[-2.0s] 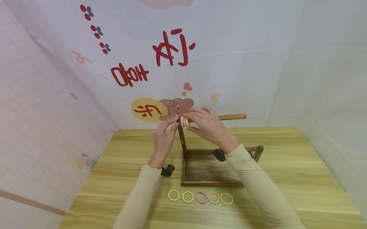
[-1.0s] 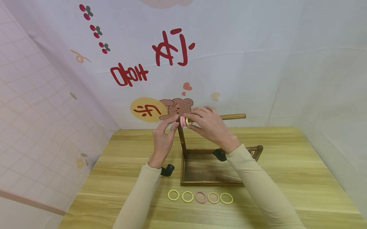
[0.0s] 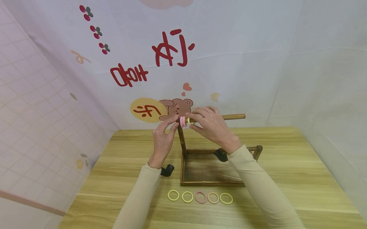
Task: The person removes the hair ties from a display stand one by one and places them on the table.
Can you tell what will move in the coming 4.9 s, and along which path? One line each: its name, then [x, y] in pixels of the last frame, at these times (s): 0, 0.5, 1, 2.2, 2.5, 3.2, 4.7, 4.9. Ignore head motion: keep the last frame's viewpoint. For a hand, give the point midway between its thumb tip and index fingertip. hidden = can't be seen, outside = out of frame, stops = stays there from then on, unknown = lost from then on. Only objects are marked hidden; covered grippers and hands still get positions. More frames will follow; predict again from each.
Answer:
yellow hair tie: [189, 120] [191, 120] [193, 120] [198, 120] [199, 120] [202, 120] [209, 119] [209, 119]
right hand: [189, 122] [191, 122] [194, 121] [199, 121] [200, 121] [203, 120] [209, 120] [210, 120]

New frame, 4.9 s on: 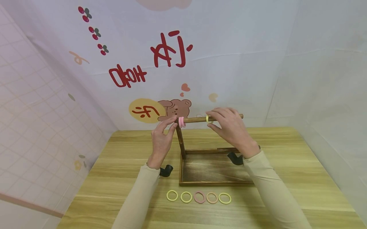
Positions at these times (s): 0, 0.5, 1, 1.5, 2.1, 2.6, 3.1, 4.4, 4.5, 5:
yellow hair tie: [207, 119] [208, 119] [210, 118] [211, 119] [214, 118] [215, 118] [216, 118] [221, 118] stops
right hand: [208, 120] [210, 120] [211, 120] [213, 119] [215, 119] [216, 119] [217, 119] [222, 118] stops

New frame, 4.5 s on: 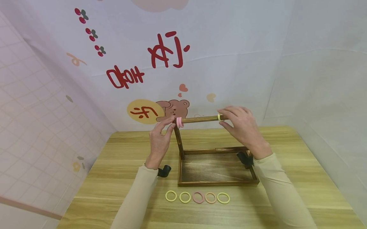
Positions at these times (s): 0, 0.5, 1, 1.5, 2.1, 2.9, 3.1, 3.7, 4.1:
yellow hair tie: [219, 118] [221, 117] [223, 117] [224, 117] [226, 117] [230, 117] [231, 117] [234, 116] [236, 116]
right hand: [220, 118] [223, 118] [224, 117] [226, 118] [228, 118] [232, 118] [233, 118] [235, 117] [238, 117]

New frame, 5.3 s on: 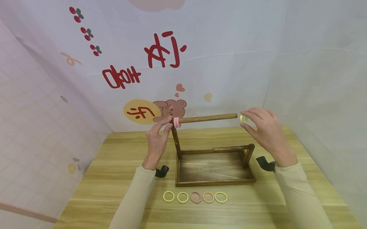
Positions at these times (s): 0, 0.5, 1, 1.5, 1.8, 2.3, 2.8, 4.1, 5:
yellow hair tie: [243, 119] [246, 128] [246, 143] [248, 160] [251, 170] [246, 185] [240, 192] [236, 195] [235, 196]
right hand: [243, 120] [246, 128] [246, 143] [248, 161] [250, 171] [246, 186] [240, 194] [234, 197] [230, 180]

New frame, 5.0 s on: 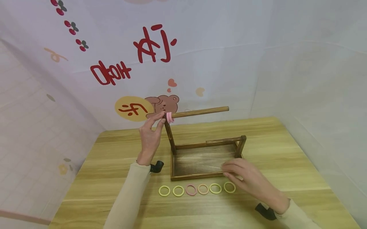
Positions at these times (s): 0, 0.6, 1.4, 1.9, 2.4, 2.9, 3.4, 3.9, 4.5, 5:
right hand: [224, 173] [207, 154] [188, 131] [179, 122] [173, 117] stops

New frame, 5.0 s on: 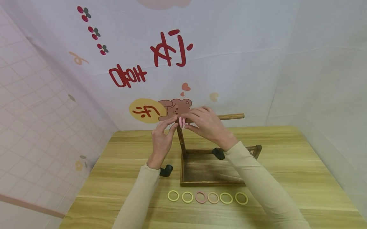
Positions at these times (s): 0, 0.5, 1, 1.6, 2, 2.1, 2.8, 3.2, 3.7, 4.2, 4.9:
pink hair tie: [183, 122] [186, 121] [188, 120] [191, 120] [193, 120] [194, 120] [196, 119] [197, 120] [199, 120] [201, 120] hidden
right hand: [184, 122] [186, 121] [188, 120] [191, 120] [193, 120] [193, 120] [197, 120] [198, 120] [199, 120] [201, 120] unknown

